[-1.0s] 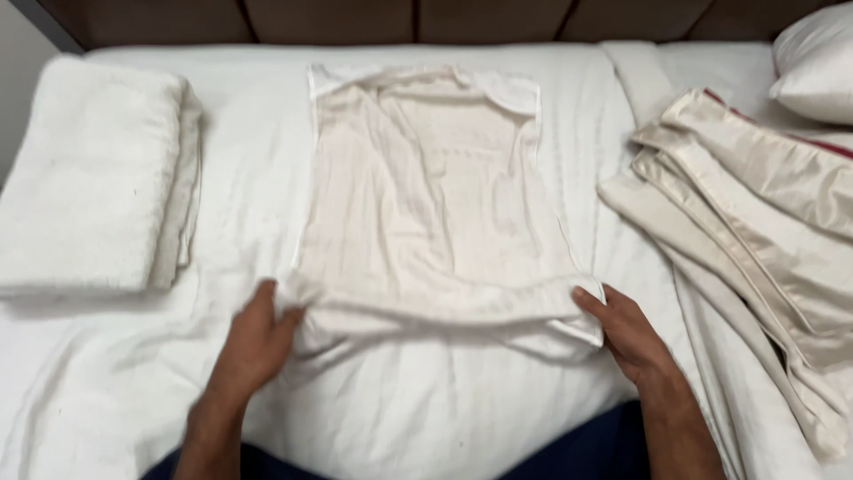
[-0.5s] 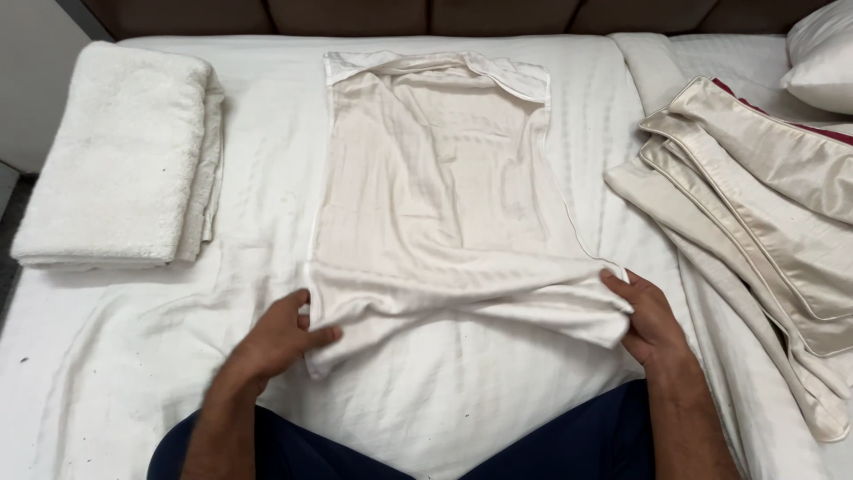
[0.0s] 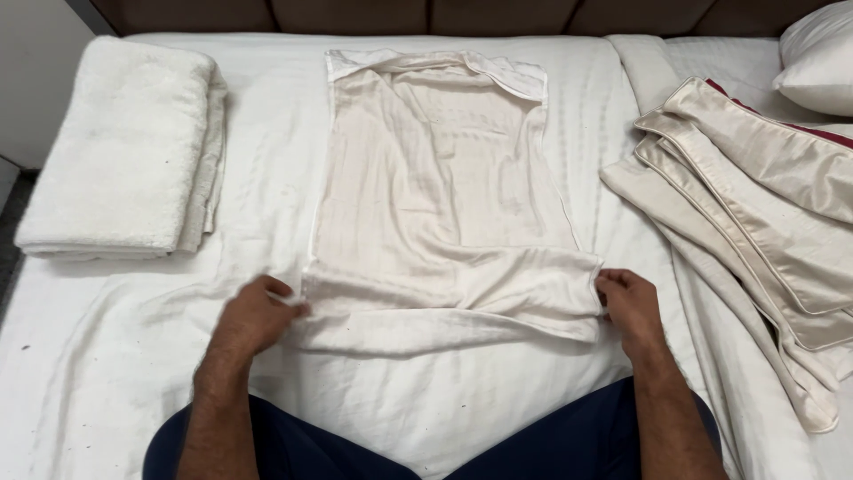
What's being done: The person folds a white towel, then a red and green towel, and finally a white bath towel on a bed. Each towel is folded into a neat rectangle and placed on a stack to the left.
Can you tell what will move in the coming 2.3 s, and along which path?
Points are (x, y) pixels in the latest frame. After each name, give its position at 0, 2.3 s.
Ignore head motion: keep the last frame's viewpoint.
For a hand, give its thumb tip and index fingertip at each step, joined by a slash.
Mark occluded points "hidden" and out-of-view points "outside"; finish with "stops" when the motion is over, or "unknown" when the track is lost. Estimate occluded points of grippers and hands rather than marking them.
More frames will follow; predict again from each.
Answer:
off-white cloth with white trim: (443, 208) outside
left hand: (307, 306)/(285, 292) (698, 62)/(672, 39)
right hand: (600, 279)/(597, 277) outside

